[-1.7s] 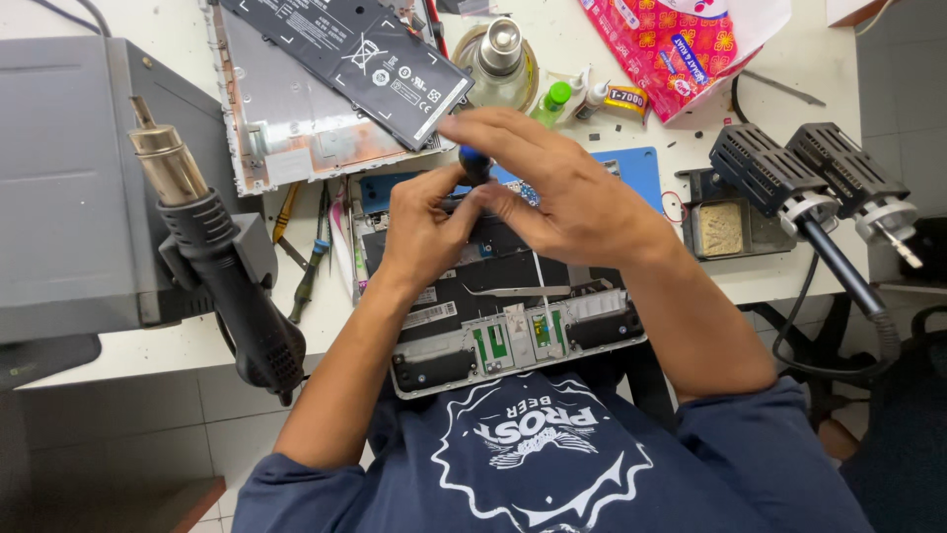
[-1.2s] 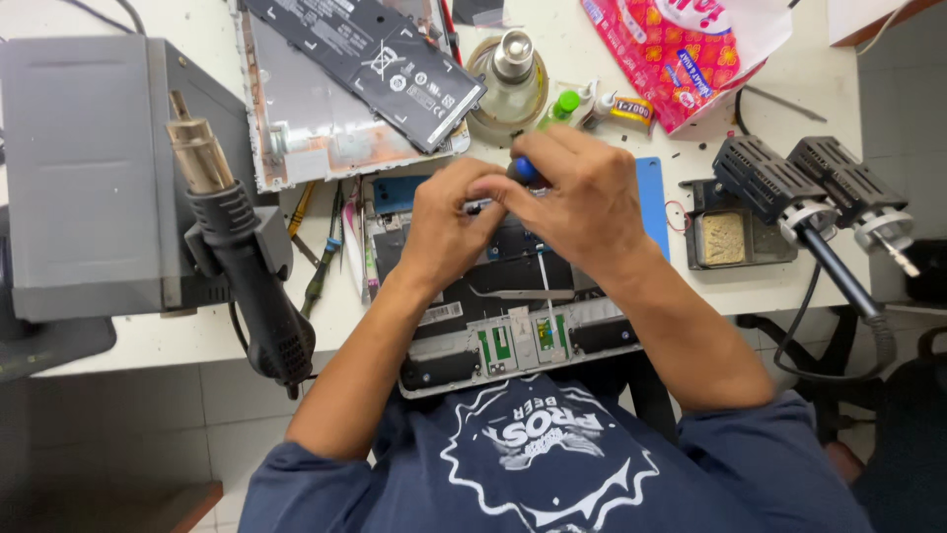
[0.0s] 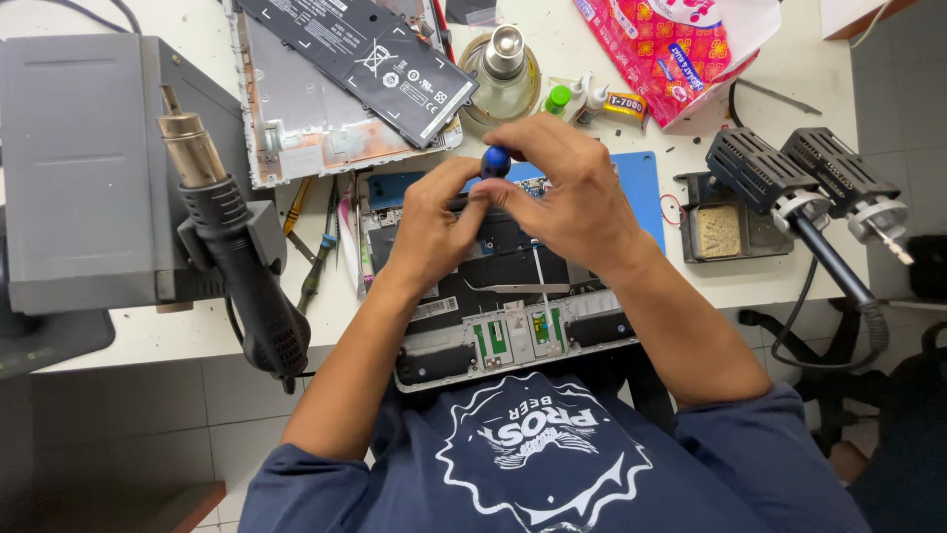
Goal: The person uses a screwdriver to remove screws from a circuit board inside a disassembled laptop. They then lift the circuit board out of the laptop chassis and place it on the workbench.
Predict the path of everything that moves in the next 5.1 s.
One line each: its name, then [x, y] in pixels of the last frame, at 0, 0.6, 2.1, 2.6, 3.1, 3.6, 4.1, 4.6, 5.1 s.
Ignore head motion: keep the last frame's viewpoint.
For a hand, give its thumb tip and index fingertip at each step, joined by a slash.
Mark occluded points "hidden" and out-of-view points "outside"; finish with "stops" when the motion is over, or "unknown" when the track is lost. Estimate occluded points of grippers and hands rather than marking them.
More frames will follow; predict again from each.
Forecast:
blue and black screwdriver: [494, 163] [499, 169] [534, 147] [535, 152] [531, 155] [526, 158] [505, 172] [493, 176] [495, 165]
left hand: [496, 193]/[502, 172] [491, 190]/[504, 184] [472, 221]/[460, 208] [481, 226]/[465, 211] [481, 222]/[471, 207] [481, 222]/[471, 204] [482, 223]/[472, 205] [482, 224]/[472, 205] [478, 217]/[471, 203]
right hand: [477, 181]/[483, 134] [489, 176]/[468, 137] [519, 147]/[515, 119] [521, 148]/[521, 117] [517, 152]/[516, 119] [507, 160]/[505, 128] [482, 181]/[481, 146] [489, 184]/[474, 153] [488, 180]/[483, 146]

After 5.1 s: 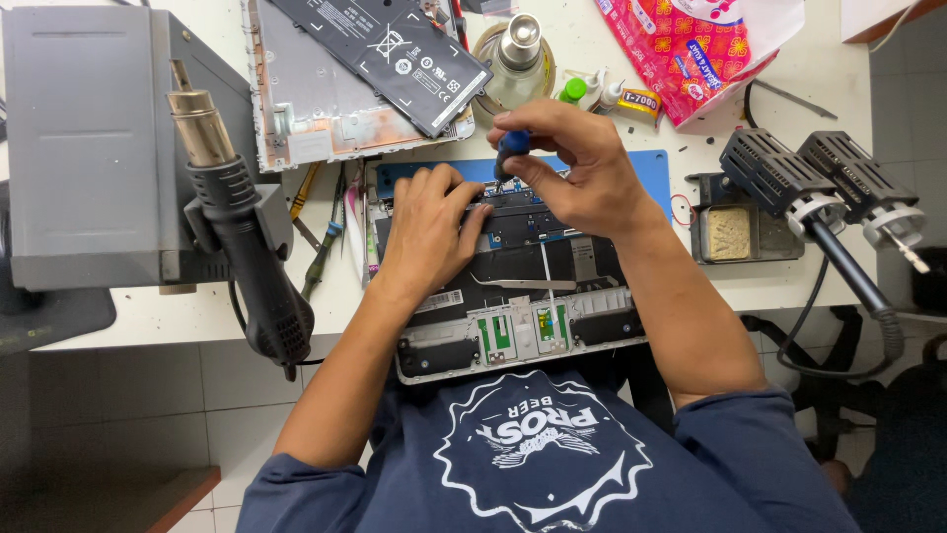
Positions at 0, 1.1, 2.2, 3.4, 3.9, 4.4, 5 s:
blue and black screwdriver: [511, 152] [503, 155] [512, 157] [522, 180] [563, 207] [606, 249] [595, 203]
left hand: [488, 207]/[482, 193] [505, 174]/[506, 173] [502, 170]/[506, 184] [480, 194]/[475, 178] [477, 192]/[478, 197] [498, 199]/[503, 202] [498, 183]/[500, 188]
right hand: [503, 167]/[500, 133] [496, 165]/[489, 125] [497, 161]/[490, 121] [514, 183]/[510, 142] [576, 222]/[580, 189] [630, 282]/[647, 252] [616, 228]/[624, 192]

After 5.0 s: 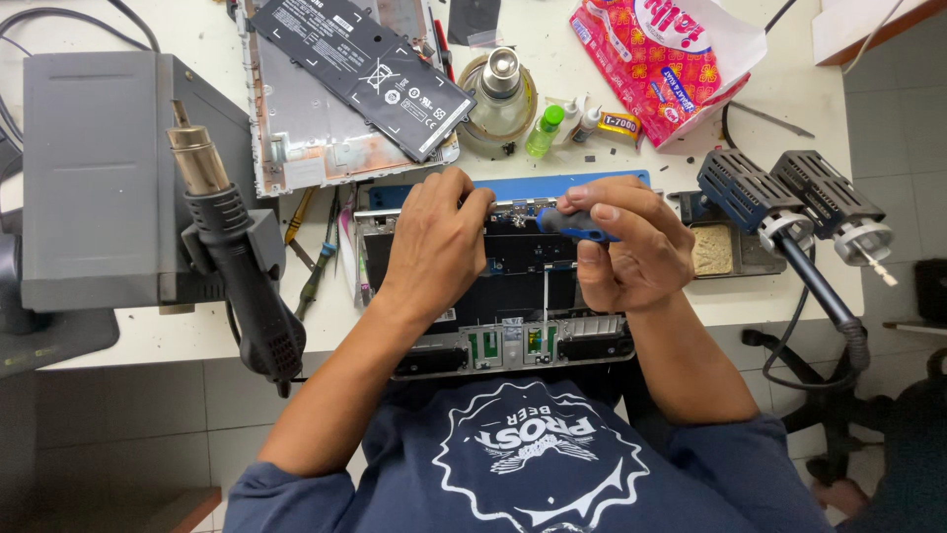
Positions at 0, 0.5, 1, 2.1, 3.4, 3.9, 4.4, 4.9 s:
blue and black screwdriver: [565, 222] [558, 210] [546, 212] [518, 183] [605, 173] [611, 208] [662, 153] [654, 201]
left hand: [482, 203]/[485, 208] [481, 195]/[485, 202] [484, 194]/[486, 201] [472, 210]/[478, 204] [495, 262]/[494, 249] [540, 321]/[541, 289] [532, 304]/[534, 282] [515, 255]/[494, 199]
right hand: [586, 245]/[591, 212] [575, 224]/[570, 191] [561, 227]/[551, 198] [503, 189]/[504, 156] [586, 185]/[601, 141] [585, 207]/[590, 163] [631, 146]/[638, 118] [631, 195]/[636, 184]

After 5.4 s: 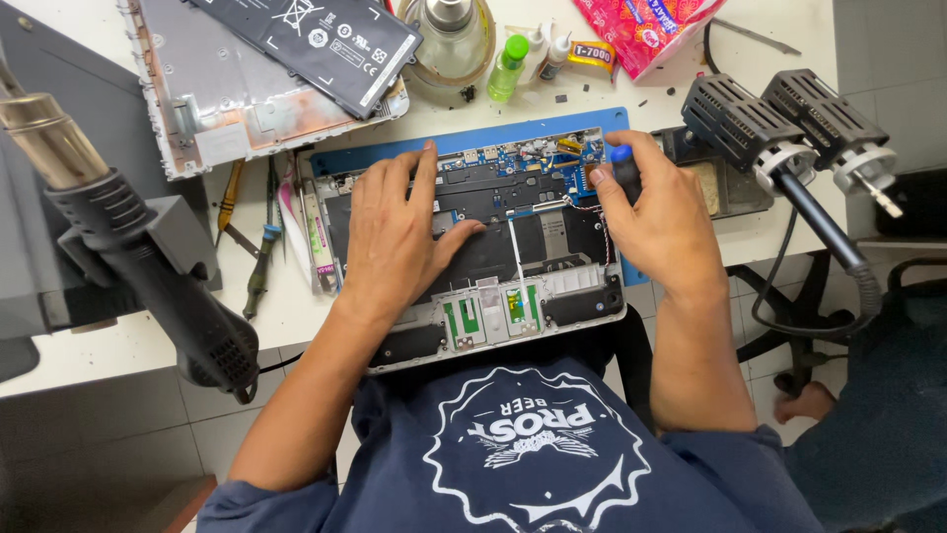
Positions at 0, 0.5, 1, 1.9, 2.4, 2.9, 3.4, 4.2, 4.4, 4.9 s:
blue and black screwdriver: [623, 173] [642, 159] [622, 163] [618, 178] [617, 192] [637, 162] [636, 153] [616, 158] [618, 156] [630, 151]
blue and black circuit board: [488, 185] [488, 185] [486, 186] [489, 190] [494, 196] [488, 179] [502, 170] [488, 187] [490, 186] [500, 197]
left hand: [477, 221]/[434, 147] [480, 229]/[449, 163] [482, 229]/[447, 166] [489, 230]/[449, 178] [485, 244]/[449, 177] [476, 241]/[437, 163] [441, 180]/[443, 179] [444, 234]/[449, 230] [446, 235]/[449, 231] [465, 244]/[465, 246]
right hand: [601, 175]/[606, 140] [615, 159]/[618, 133] [580, 169]/[599, 138] [585, 198]/[592, 146] [582, 213]/[593, 159] [589, 165]/[629, 85] [591, 151]/[617, 114] [587, 153]/[593, 146] [588, 151]/[594, 141] [593, 144]/[600, 134]

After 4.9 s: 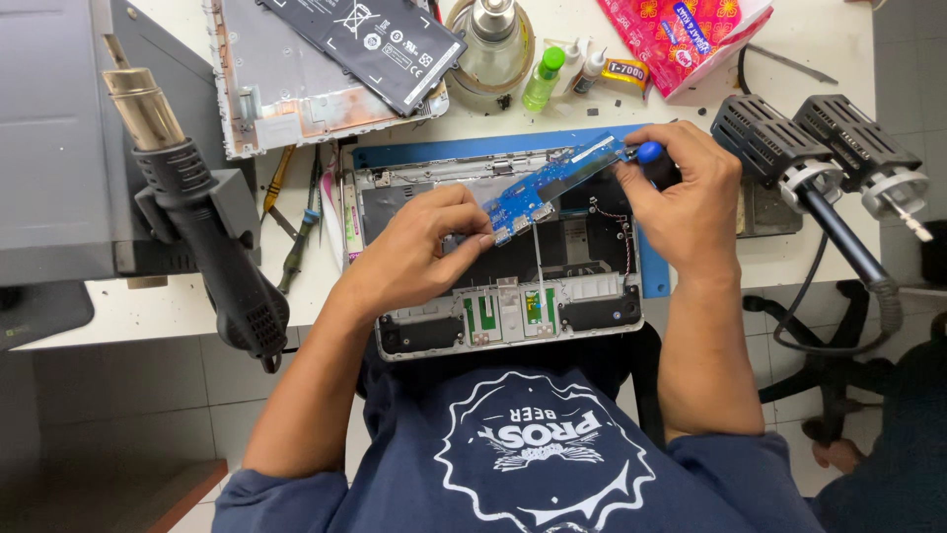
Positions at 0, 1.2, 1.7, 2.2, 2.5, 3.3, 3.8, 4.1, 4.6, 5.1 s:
blue and black screwdriver: [654, 161] [558, 194] [556, 198] [539, 225] [531, 243] [506, 248] [501, 246] [510, 242] [514, 220] [519, 209]
blue and black circuit board: [525, 197] [467, 212] [468, 214] [463, 214] [464, 214] [468, 216] [466, 215] [465, 215] [463, 210] [457, 208]
left hand: [488, 239]/[488, 241] [440, 199]/[451, 203] [444, 197]/[455, 204] [442, 201]/[454, 207] [440, 203]/[450, 208] [442, 204]/[451, 211] [440, 208]/[447, 213] [436, 205]/[444, 212] [432, 202]/[440, 206] [402, 189]/[432, 204]
right hand: [619, 154]/[626, 144] [572, 191]/[581, 170] [571, 192]/[579, 175] [538, 236]/[568, 208] [522, 258]/[544, 231] [515, 265]/[505, 267] [509, 262]/[505, 245] [511, 252]/[506, 237] [534, 225]/[520, 217] [540, 213]/[516, 196]

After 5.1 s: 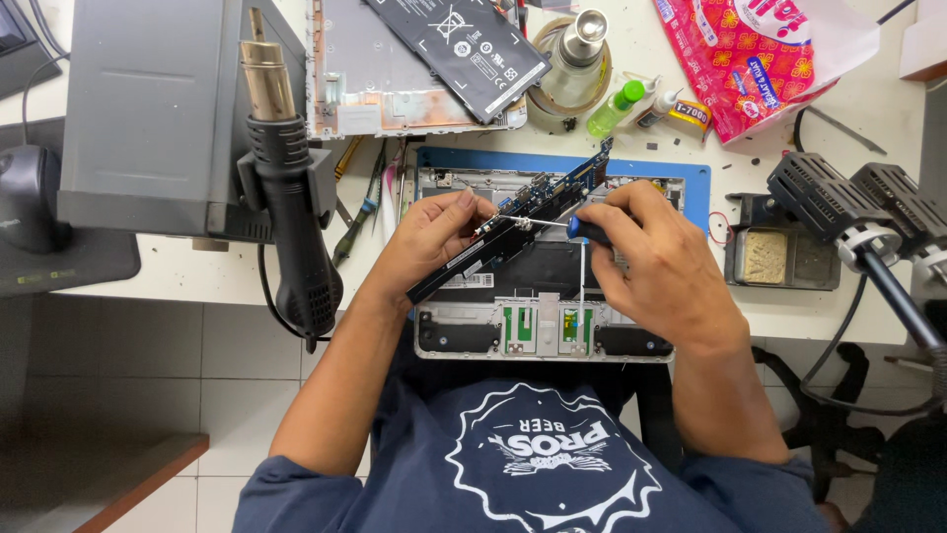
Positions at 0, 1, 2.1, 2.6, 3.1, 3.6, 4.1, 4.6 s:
blue and black screwdriver: [583, 230] [596, 231] [622, 225] [629, 218] [640, 202] [711, 168] [722, 163] [749, 177]
blue and black circuit board: [516, 219] [554, 213] [570, 208] [563, 212] [562, 213] [568, 191] [576, 189] [563, 191]
left hand: [467, 194]/[491, 212] [517, 260]/[525, 238] [538, 236]/[550, 232] [518, 216]/[533, 215] [519, 221]/[525, 216] [504, 203]/[495, 229] [553, 247]/[535, 161] [510, 199]/[510, 189]
right hand: [602, 236]/[584, 216] [566, 218]/[575, 208] [598, 208]/[605, 196] [608, 206]/[613, 196] [608, 199]/[612, 181] [673, 151]/[691, 148] [669, 157]/[694, 126] [708, 157]/[698, 142]

